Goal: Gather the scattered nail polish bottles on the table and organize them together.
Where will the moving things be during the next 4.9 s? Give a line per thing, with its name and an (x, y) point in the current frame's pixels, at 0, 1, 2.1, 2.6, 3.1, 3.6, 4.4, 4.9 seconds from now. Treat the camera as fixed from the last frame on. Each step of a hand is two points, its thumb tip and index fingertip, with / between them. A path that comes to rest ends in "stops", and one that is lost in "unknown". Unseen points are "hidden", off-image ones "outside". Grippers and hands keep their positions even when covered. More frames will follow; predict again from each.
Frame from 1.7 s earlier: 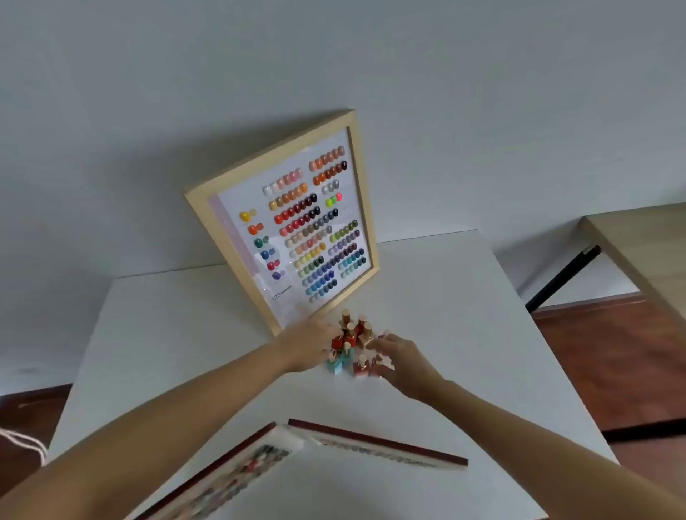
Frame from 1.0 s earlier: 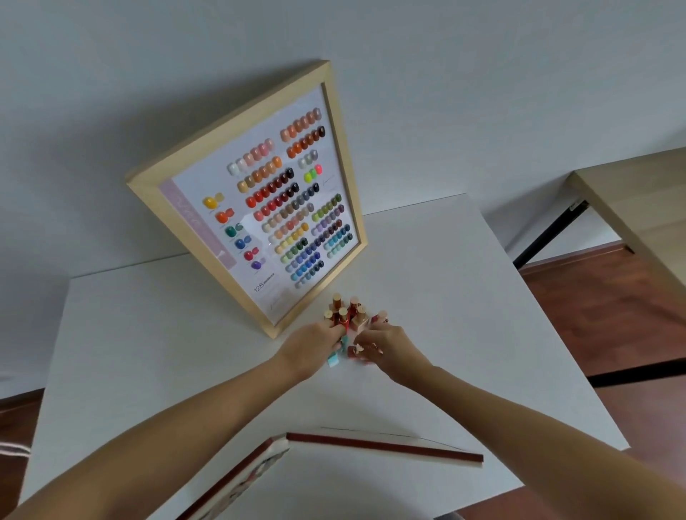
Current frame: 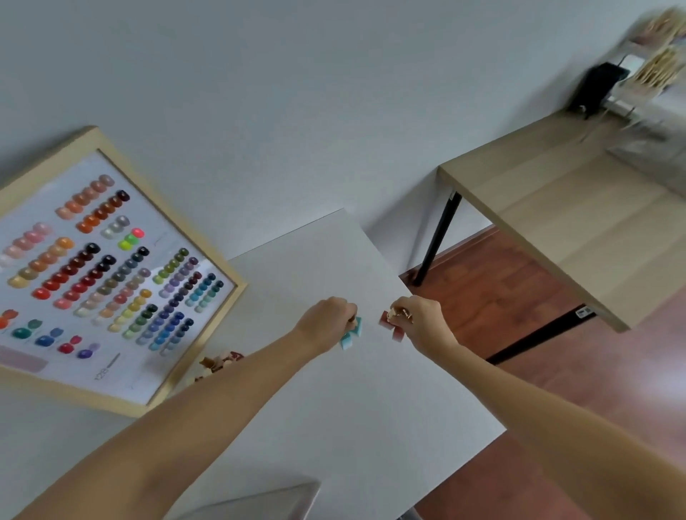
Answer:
pair of teal nail polish bottles: (350, 333) (375, 313) stops
pair of bright red nail polish bottles: (214, 370) (214, 370) (214, 370) (218, 391) (254, 380) (341, 361) (373, 340) (373, 341)
crimson nail polish bottle: hidden hidden hidden (258, 376) (312, 367) (388, 357) (402, 343) (399, 341)
beige nail polish bottle: hidden hidden (226, 376) (231, 378) (288, 364) (370, 351) (391, 334) (387, 332)
left hand: (345, 317)/(342, 322) (371, 314)/(370, 302) (200, 387)/(214, 355) (211, 382)/(221, 354) (244, 378)/(249, 366) (336, 351)/(337, 347) (368, 327)/(369, 325) (371, 328)/(372, 315)
right hand: (398, 317)/(396, 316) (396, 311)/(396, 297) (238, 379)/(222, 356) (234, 372)/(225, 368) (303, 357)/(291, 355) (384, 346)/(376, 348) (402, 331)/(397, 328) (395, 330)/(394, 320)

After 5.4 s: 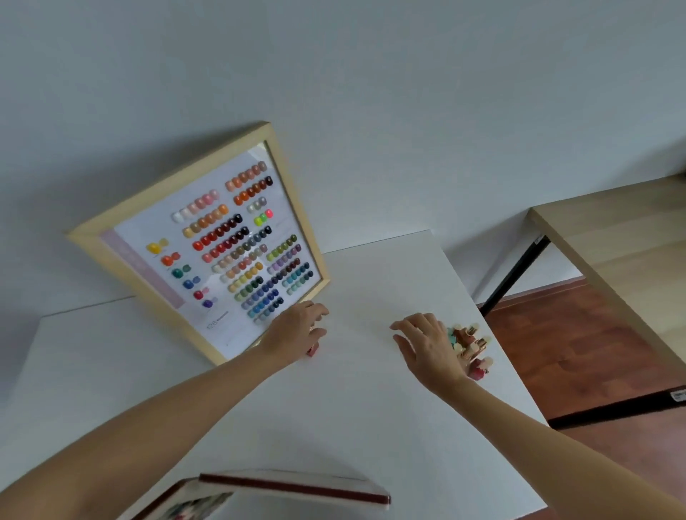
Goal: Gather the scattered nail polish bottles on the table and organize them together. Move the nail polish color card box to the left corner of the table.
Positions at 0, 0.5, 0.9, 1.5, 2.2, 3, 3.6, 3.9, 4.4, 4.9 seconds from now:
folding nail color card box: (220, 488) (220, 488) (220, 488) (220, 488) (220, 488) (220, 488) (220, 488) (220, 488) (212, 513) (100, 500)
crimson nail polish bottle: (312, 350) (312, 350) (309, 347) (384, 363) (498, 380) (494, 372) (494, 372) (494, 372) (494, 372) hidden
beige nail polish bottle: (294, 342) (293, 343) (284, 358) (353, 360) (467, 378) (467, 375) (467, 375) hidden hidden hidden
left hand: (326, 328)/(327, 308) (290, 339)/(293, 333) (282, 350)/(282, 343) (355, 352)/(354, 348) (476, 369)/(473, 370) (465, 336)/(469, 318) (245, 432)/(249, 395) (131, 511)/(140, 461) outside outside
right hand: (398, 340)/(395, 330) (327, 347)/(325, 328) (306, 345)/(299, 330) (393, 353)/(390, 349) (516, 377)/(508, 375) (504, 359)/(504, 331) (335, 396)/(333, 372) (260, 489)/(267, 456) (295, 482)/(296, 479) (161, 449)/(169, 442)

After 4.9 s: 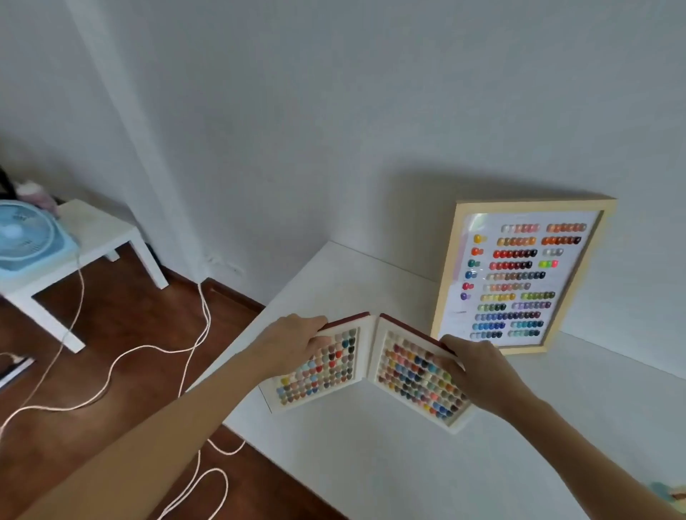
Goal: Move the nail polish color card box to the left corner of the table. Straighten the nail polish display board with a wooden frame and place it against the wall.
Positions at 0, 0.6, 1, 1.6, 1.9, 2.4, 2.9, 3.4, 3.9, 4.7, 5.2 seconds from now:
wood-framed nail color display board: (517, 279) (517, 279) (517, 279) (517, 279) (517, 279) (517, 279) (501, 275) (504, 273) (523, 264) (523, 262) (517, 258)
folding nail color card box: (368, 359) (295, 293) (287, 284) stops
left hand: (329, 335)/(324, 332) (254, 267)/(248, 274) (255, 259)/(249, 265) (301, 249)/(293, 223) (402, 273)/(406, 249) (445, 290)/(430, 250) (451, 292)/(444, 261) (443, 276)/(439, 252) (456, 255)/(454, 234) (458, 254)/(454, 231) (463, 253)/(452, 220)
right hand: (434, 358)/(436, 359) (327, 265)/(330, 267) (317, 255)/(319, 256) (349, 249)/(354, 241) (450, 273)/(451, 268) (549, 308)/(550, 310) (558, 293)/(570, 287) (575, 298)/(578, 292) (586, 301)/(594, 294) (584, 299)/(594, 291) (587, 309)/(615, 296)

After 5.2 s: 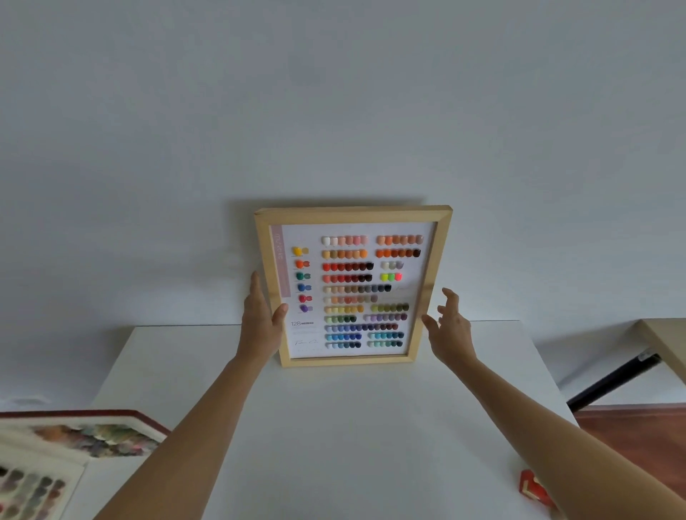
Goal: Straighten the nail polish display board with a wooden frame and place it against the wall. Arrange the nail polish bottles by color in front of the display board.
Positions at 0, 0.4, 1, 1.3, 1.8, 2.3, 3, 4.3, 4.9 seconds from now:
pair of dusty pink nail polish bottles: hidden hidden (583, 474) (583, 474) (585, 472) (588, 465) (539, 373) (524, 362) (524, 332)
pair of bright red nail polish bottles: (534, 487) (534, 487) (534, 487) (534, 487) (543, 494) (517, 491) (489, 384) (485, 372) (502, 332)
left hand: (285, 305)/(257, 270) (335, 341)/(322, 305) (515, 444)/(516, 416) (552, 484)/(563, 462) (573, 490)/(572, 473) (538, 477)/(536, 468) (488, 369)/(498, 368) (499, 381)/(486, 359) (514, 341)/(502, 323)
right hand: (424, 315)/(441, 291) (479, 358)/(477, 343) (641, 458)/(625, 451) (648, 491)/(630, 466) (611, 478)/(577, 457) (600, 459)/(583, 453) (553, 371)/(542, 368) (521, 375)/(521, 354) (521, 343)/(526, 324)

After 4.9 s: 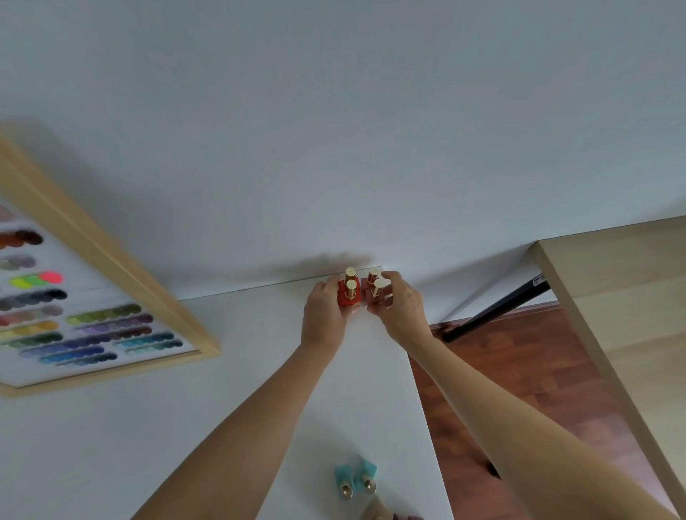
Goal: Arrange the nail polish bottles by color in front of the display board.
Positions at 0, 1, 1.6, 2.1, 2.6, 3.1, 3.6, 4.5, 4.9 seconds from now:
pair of teal nail polish bottles: (356, 478) (356, 478) (356, 478) (359, 486) (340, 493) (322, 485) (309, 478) (308, 374) (309, 322)
pair of dusty pink nail polish bottles: (376, 288) (377, 268) stops
pair of bright red nail polish bottles: (349, 291) (357, 273) stops
crimson nail polish bottle: outside outside outside outside outside (387, 493) (378, 465) (346, 363) (337, 308)
crimson nail polish bottle: outside outside outside outside outside (413, 502) (392, 484) (352, 371) (342, 317)
left hand: (357, 306)/(346, 280) (348, 319)/(333, 296) (324, 474)/(381, 440) (339, 503)/(375, 478) outside/(351, 475) (325, 510)/(330, 466) (317, 504)/(313, 461) (310, 389)/(304, 359) (309, 335)/(306, 306)
right hand: (370, 305)/(382, 275) (383, 312)/(390, 285) outside/(404, 503) outside/(393, 518) outside (391, 508)/(392, 489) (400, 506)/(388, 454) (347, 382)/(349, 351) (339, 324)/(342, 296)

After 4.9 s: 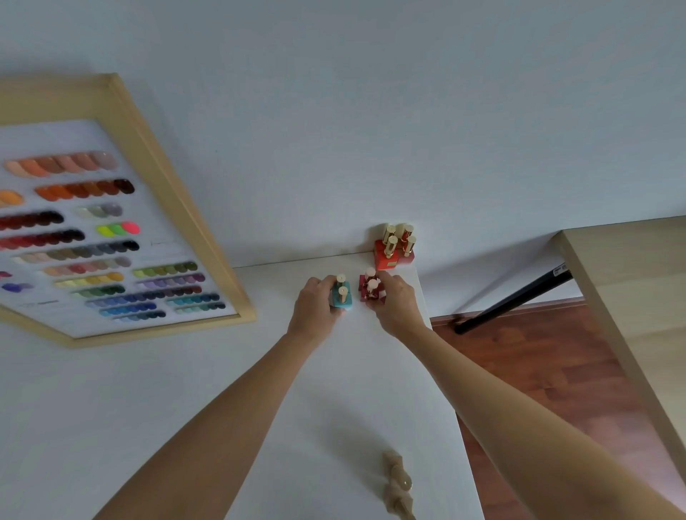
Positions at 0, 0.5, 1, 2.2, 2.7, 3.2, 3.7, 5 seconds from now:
pair of teal nail polish bottles: (341, 294) (347, 276) (349, 262) (352, 256) stops
crimson nail polish bottle: (368, 282) (363, 266) (369, 250) stops
crimson nail polish bottle: (372, 292) (368, 277) (370, 262) stops
beige nail polish bottle: (397, 469) (397, 469) (397, 469) (397, 469) (394, 463) (344, 434) (317, 309) (332, 266)
beige nail polish bottle: (399, 502) (399, 502) (399, 502) (399, 502) (399, 502) (397, 471) (353, 309) (331, 248)
left hand: (341, 306)/(338, 279) (364, 293)/(342, 263) (369, 276)/(344, 258) (379, 391)/(385, 375) (399, 487)/(410, 475) (335, 448)/(337, 433) (304, 315)/(303, 303) (335, 280)/(318, 266)
right hand: (368, 298)/(372, 272) (375, 284)/(374, 270) (392, 271)/(419, 246) (432, 358)/(428, 346) outside/(417, 511) (409, 485)/(404, 470) (367, 301)/(364, 290) (413, 263)/(428, 228)

